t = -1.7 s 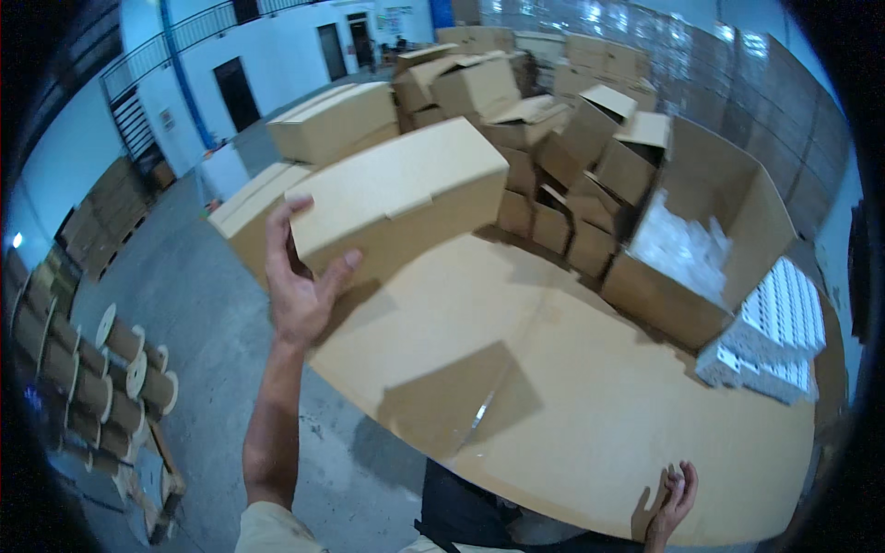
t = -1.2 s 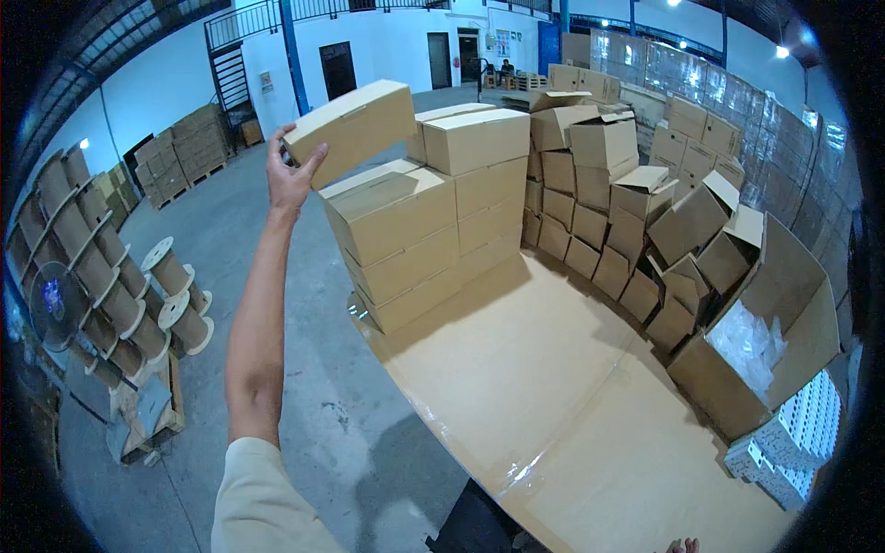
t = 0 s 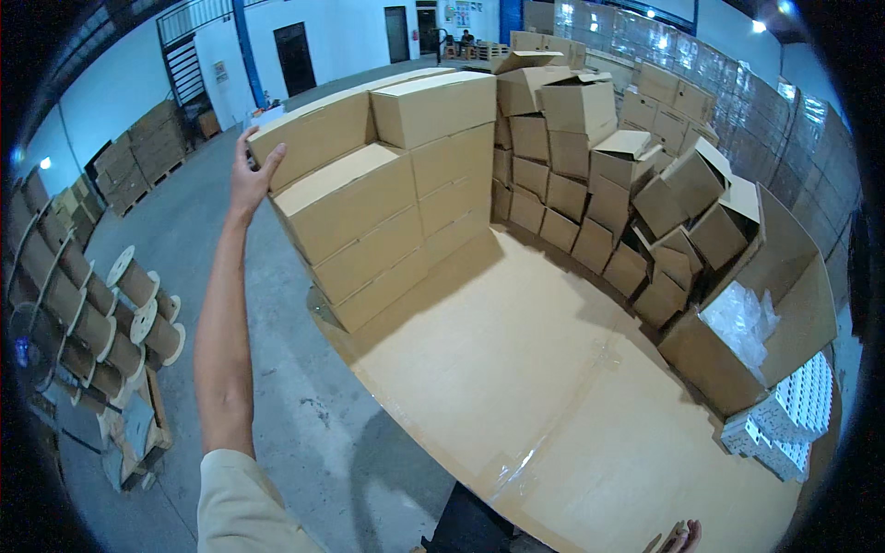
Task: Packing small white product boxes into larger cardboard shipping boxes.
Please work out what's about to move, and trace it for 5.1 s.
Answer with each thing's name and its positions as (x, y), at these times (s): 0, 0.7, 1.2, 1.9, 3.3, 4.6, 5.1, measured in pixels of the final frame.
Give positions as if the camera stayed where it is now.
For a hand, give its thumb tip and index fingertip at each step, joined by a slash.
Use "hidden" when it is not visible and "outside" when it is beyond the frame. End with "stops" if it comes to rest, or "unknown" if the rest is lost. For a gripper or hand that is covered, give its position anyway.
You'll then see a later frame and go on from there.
small open cardboard box: (680, 188) (680, 188) (672, 187) (693, 104) (625, 402) (627, 403) (622, 364)
left hand: (281, 147)/(253, 125) (621, 149)/(625, 108) (696, 170)/(699, 155) (660, 88)/(638, 113) (567, 444)/(563, 436) (595, 499)/(573, 442) (602, 440)/(570, 391)
right hand: (685, 531)/(691, 522) (674, 536)/(686, 524) (673, 534)/(678, 527) (668, 535)/(679, 522) (669, 390)/(678, 382) (674, 391)/(683, 384) (641, 381)/(661, 366)

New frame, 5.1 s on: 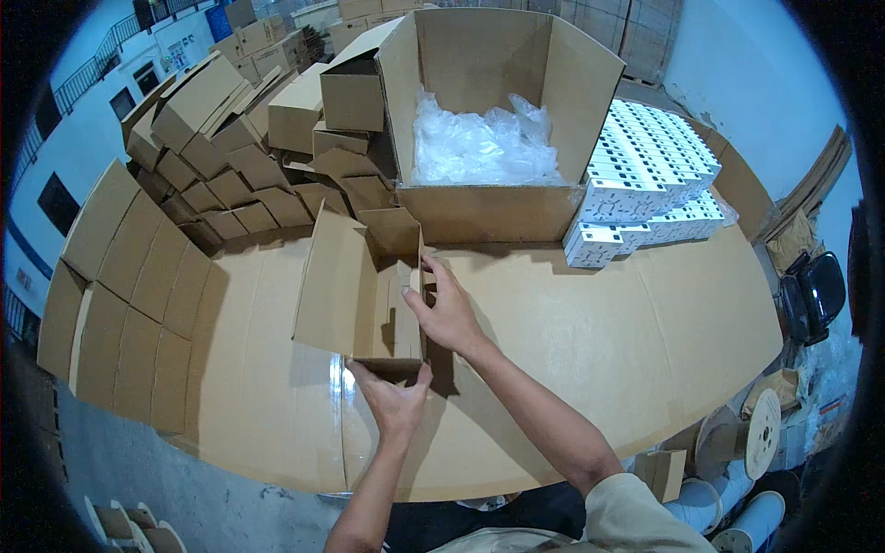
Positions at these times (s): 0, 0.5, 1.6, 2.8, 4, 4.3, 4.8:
small open cardboard box: (373, 290) (367, 282) (363, 272) stops
small white product box: (596, 252) (596, 252) (596, 252) (496, 286) (516, 275) stops
left hand: (423, 368)/(349, 351) (419, 352)/(351, 334) (486, 349)/(488, 324) (464, 290)/(464, 283) (486, 291)/(467, 261) (489, 221)/(482, 208) (509, 119)/(518, 94)
right hand: (409, 290)/(428, 256) (405, 275)/(426, 244) (604, 272)/(612, 240) (520, 304)/(517, 289) (547, 306)/(551, 275) (551, 307)/(553, 277) (544, 312)/(547, 285)

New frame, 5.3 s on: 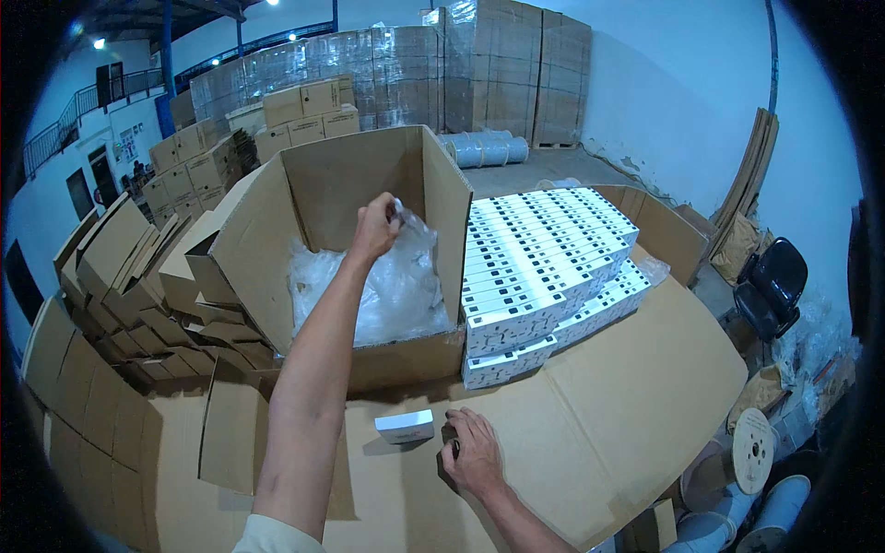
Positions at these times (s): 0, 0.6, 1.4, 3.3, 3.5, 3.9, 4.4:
clear plastic bag: (408, 238) (373, 266) (431, 482) (438, 492) (417, 476) (422, 473) (424, 490)
left hand: (400, 215)/(393, 208) (342, 242)/(339, 242) (408, 484)/(400, 455) (406, 497)/(413, 476) (401, 483)/(400, 475) (402, 472)/(400, 472) (386, 465)/(394, 467)
right hand: (451, 444)/(451, 420) (453, 442)/(453, 424) (446, 452)/(448, 444) (455, 443)/(448, 452) (457, 446)/(448, 440) (452, 453)/(437, 446) (444, 447)/(433, 455)

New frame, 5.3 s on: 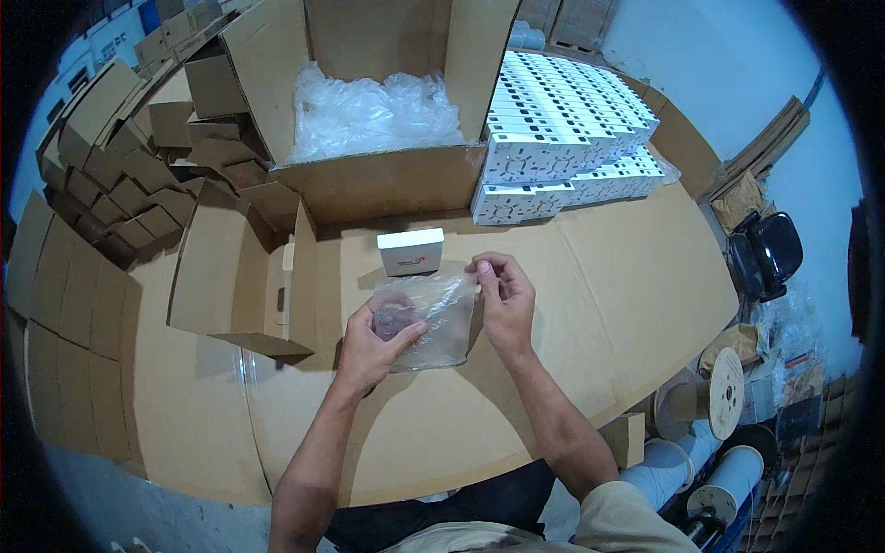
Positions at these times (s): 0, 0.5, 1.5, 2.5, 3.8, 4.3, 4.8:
small white product box: (411, 252) (411, 252) (411, 252) (437, 209) (414, 281) (406, 284) (408, 312)
clear plastic bag: (426, 321) (423, 324) (422, 312) (411, 309) stops
left hand: (425, 328)/(410, 306) (427, 328)/(414, 304) (431, 348)/(408, 309) (424, 341)/(397, 300) (413, 314)/(401, 291) (385, 288)/(389, 285) (368, 280)/(384, 278)
right hand: (474, 268)/(470, 265) (444, 296)/(446, 282) (444, 249)/(438, 241) (467, 232)/(480, 216) (441, 263)/(449, 251) (423, 282)/(418, 278) (425, 269)/(414, 272)

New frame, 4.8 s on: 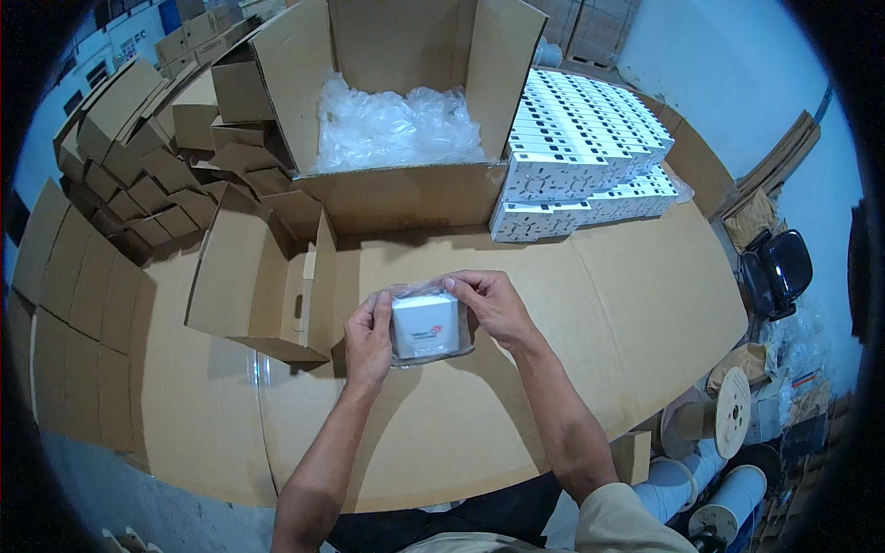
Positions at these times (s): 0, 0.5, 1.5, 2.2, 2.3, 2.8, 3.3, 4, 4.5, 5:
small white product box: (426, 325) (426, 310) (426, 306) (428, 307) (429, 307) (428, 305) (433, 306) (431, 303) (334, 221) (308, 205)
clear plastic bag: (429, 324) (426, 305) (423, 301) (426, 300) (426, 300) (426, 301) (431, 306) (429, 303) (325, 221) (301, 206)
left hand: (387, 292)/(403, 290) (394, 279)/(406, 267) (401, 284)/(393, 298) (399, 283)/(384, 301) (400, 284)/(385, 300) (402, 295)/(384, 294) (426, 311)/(422, 284) (428, 319)/(402, 283) (412, 422)/(378, 376) (414, 419)/(384, 376)
right hand: (444, 283)/(433, 286) (452, 279)/(439, 267) (449, 282)/(464, 290) (453, 311)/(442, 287) (451, 307)/(441, 284) (449, 304)/(444, 283) (450, 307)/(446, 285) (455, 299)/(449, 280) (374, 234)/(373, 211) (339, 205)/(336, 186)

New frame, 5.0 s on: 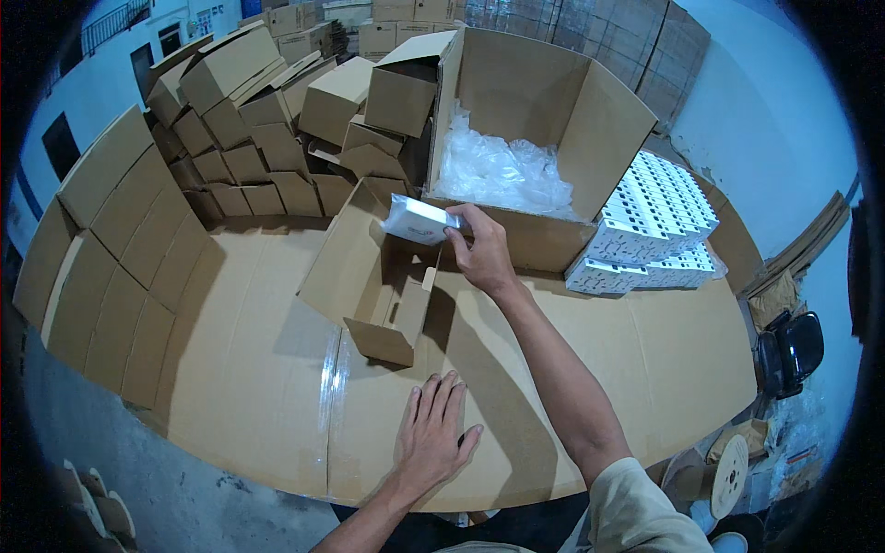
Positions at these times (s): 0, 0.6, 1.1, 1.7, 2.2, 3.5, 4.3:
small white product box: (422, 221) (426, 217) (428, 220) (422, 235) (418, 240) (415, 240) (423, 232)
right hand: (452, 228)/(453, 211) (456, 230)/(449, 210) (455, 232)/(447, 213) (444, 236)/(436, 224) (435, 255)/(436, 231) (423, 263)/(434, 234) (621, 305)/(628, 280)

